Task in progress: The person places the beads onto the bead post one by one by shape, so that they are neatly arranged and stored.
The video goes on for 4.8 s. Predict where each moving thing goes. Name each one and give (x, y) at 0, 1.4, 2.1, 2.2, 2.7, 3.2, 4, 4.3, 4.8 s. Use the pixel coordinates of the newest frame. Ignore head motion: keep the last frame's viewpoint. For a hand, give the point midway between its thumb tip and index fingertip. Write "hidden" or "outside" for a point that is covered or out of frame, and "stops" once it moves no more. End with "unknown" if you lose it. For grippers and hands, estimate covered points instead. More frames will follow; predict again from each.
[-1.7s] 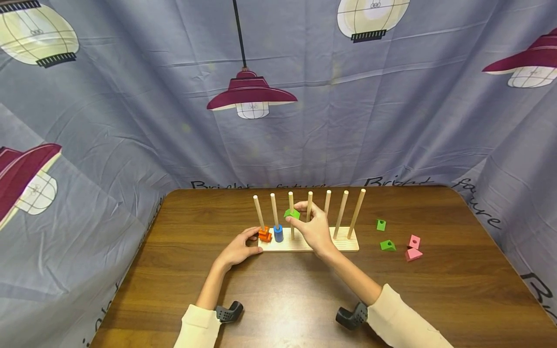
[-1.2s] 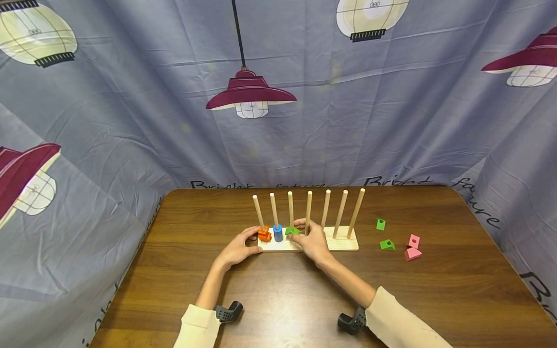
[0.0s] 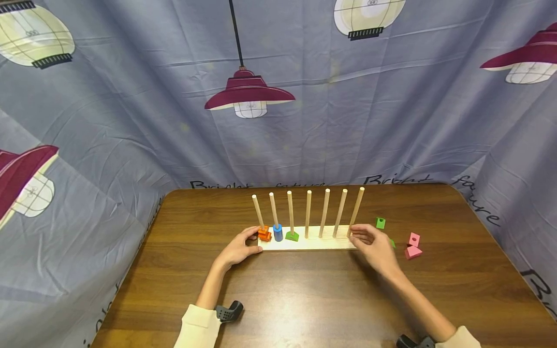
green triangular bead: (393, 244) (381, 246) (367, 227) (362, 221) (321, 197) (291, 189) (290, 199) (290, 208) (293, 232)
right hand: (356, 235) (388, 249) (376, 228) (371, 223) (329, 197) (297, 190) (296, 198) (297, 207) (298, 231)

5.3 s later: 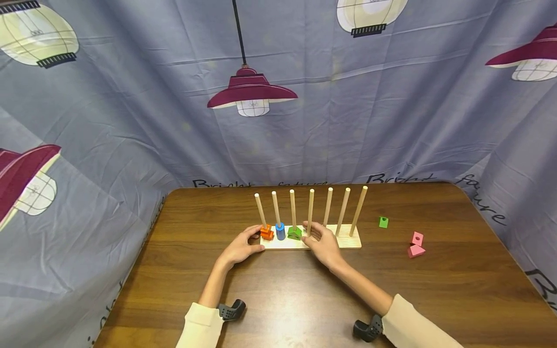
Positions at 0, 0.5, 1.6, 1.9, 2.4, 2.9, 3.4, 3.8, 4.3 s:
green triangular bead: (384, 222) (384, 222) (380, 220) (381, 220) (378, 215) (375, 193) (366, 174) (311, 186) (292, 191)
right hand: (308, 232) (363, 231) (386, 219) (387, 220) (385, 214) (385, 194) (375, 176) (320, 187) (298, 191)

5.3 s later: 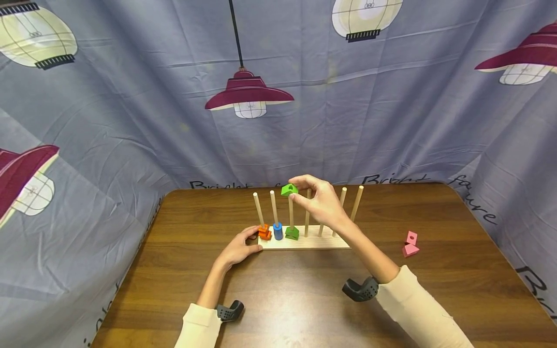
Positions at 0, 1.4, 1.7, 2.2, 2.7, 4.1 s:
green triangular bead: (290, 189) (293, 227) stops
pink trapezoid bead: (411, 250) (411, 250) (411, 250) (410, 250) (409, 249) (361, 211)
right hand: (295, 192) (299, 226) (317, 235) (410, 240) (418, 249) (363, 212)

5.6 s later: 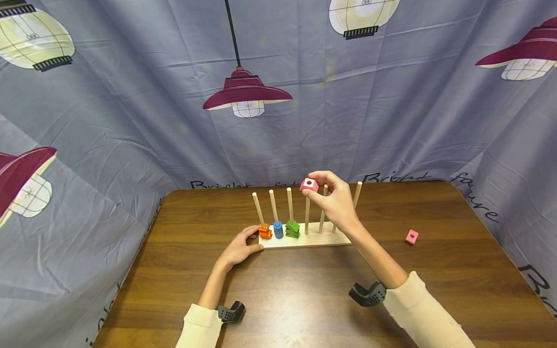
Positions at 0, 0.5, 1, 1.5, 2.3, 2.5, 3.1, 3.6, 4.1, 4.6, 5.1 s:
pink trapezoid bead: (309, 185) (308, 193) (307, 214) (307, 227) (305, 231) stops
pink trapezoid bead: (412, 237) (412, 237) (412, 237) (412, 237) (412, 237) (412, 237) (411, 237) (410, 237) (411, 234) (395, 222) (365, 204)
right hand: (312, 185) (311, 192) (310, 214) (310, 227) (312, 228) (320, 228) (382, 225) (422, 231) (414, 240) (398, 221) (367, 205)

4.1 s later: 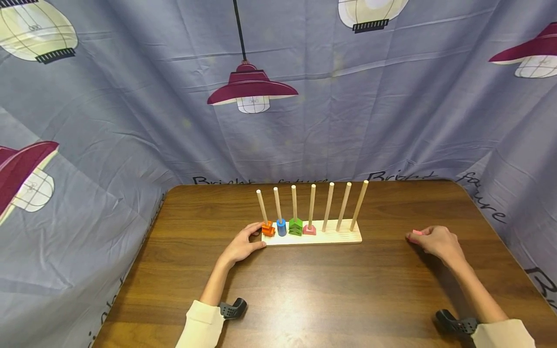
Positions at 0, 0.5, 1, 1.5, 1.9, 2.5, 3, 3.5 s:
pink trapezoid bead: (417, 234) (401, 222) (372, 204) (336, 189) (318, 182) (314, 183) (313, 198) (311, 222)
right hand: (419, 240) (404, 221) (374, 205) (339, 191) (322, 183) (319, 184) (317, 197) (316, 222)

